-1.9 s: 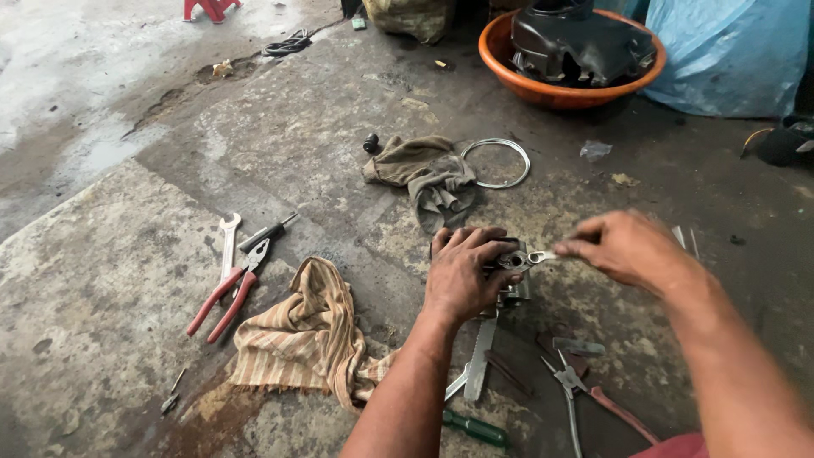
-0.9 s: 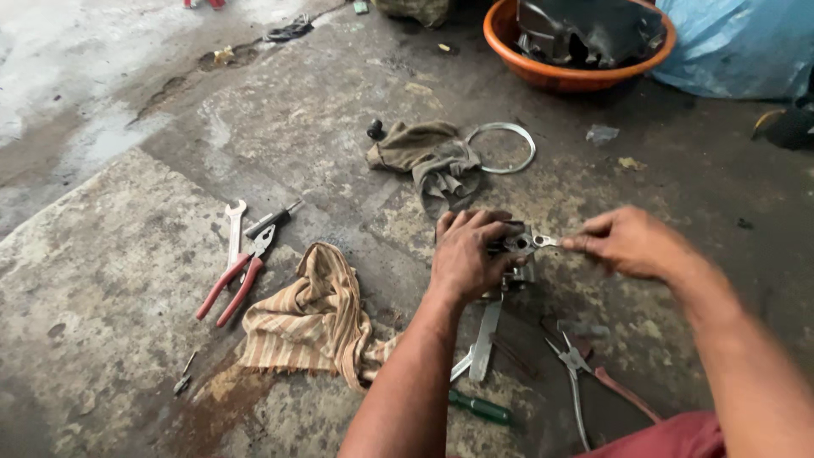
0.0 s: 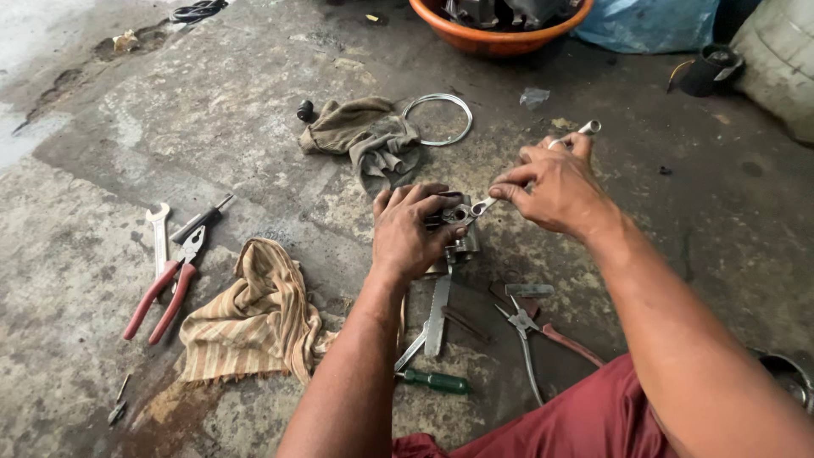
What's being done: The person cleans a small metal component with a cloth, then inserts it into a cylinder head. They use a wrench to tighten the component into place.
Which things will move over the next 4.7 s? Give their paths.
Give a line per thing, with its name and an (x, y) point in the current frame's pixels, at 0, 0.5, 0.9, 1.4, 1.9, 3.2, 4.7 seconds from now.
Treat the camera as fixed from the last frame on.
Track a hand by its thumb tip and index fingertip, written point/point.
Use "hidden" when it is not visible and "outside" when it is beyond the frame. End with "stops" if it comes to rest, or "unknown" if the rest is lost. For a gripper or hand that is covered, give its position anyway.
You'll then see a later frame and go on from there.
silver ring wrench: (537, 167) (492, 277) (559, 175) (542, 242) (559, 181) (527, 161) (474, 280)
right hand: (496, 196)/(502, 187) (474, 243)/(468, 248) (511, 190)/(533, 187) (491, 226)/(497, 236) (522, 190)/(529, 192) (487, 193)/(500, 181) (476, 233)/(468, 228)

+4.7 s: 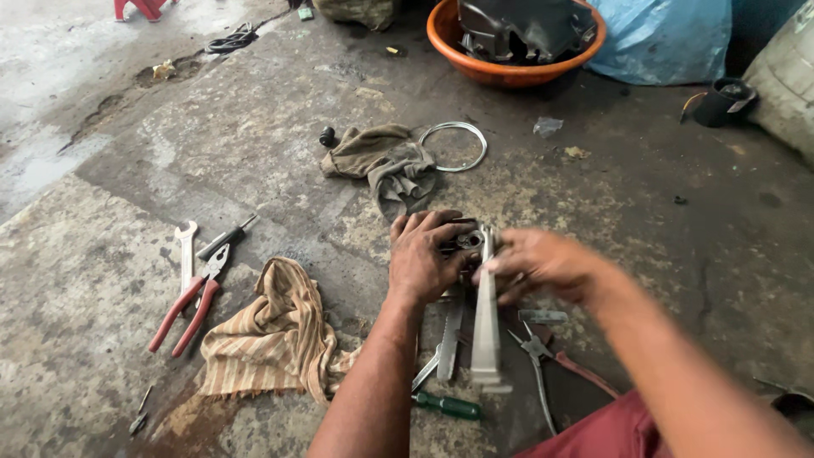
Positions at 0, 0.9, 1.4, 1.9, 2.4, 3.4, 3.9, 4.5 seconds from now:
silver ring wrench: (487, 305) (470, 305) (558, 201) (472, 306) (567, 199) (573, 211) (561, 198) (499, 310)
right hand: (490, 260)/(481, 254) (476, 259)/(471, 267) (504, 225)/(520, 215) (477, 248)/(476, 257) (512, 223)/(524, 215) (508, 223)/(527, 225) (510, 222)/(516, 222) (489, 245)/(481, 254)

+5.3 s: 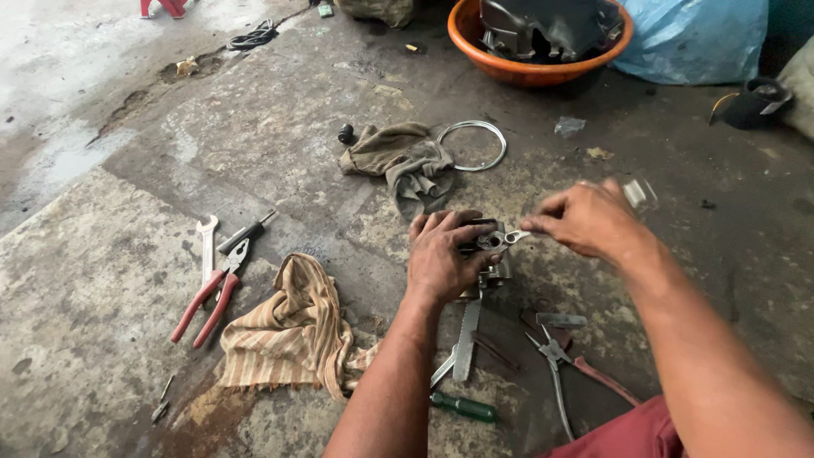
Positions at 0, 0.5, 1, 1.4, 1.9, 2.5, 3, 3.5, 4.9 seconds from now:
silver ring wrench: (576, 215) (574, 269) (567, 201) (564, 297) (572, 204) (585, 220) (588, 257) (577, 269) (530, 245)
finned metal cylinder head: (480, 254) (482, 255) (481, 255) (484, 253) (477, 253) (481, 250) (480, 251) (480, 254) (468, 239)
left hand: (497, 261)/(494, 227) (495, 259)/(492, 227) (498, 260)/(495, 225) (496, 259)/(493, 227) (494, 286)/(485, 219) (498, 281)/(474, 210) (497, 290)/(480, 213) (502, 288)/(477, 210) (482, 248)/(466, 217)
right hand: (527, 229)/(543, 228) (529, 235)/(525, 246) (524, 229)/(538, 224) (518, 245)/(520, 264) (518, 227)/(525, 223) (521, 225)/(520, 221) (530, 252)/(507, 234) (517, 241)/(523, 229) (500, 213)/(506, 213)

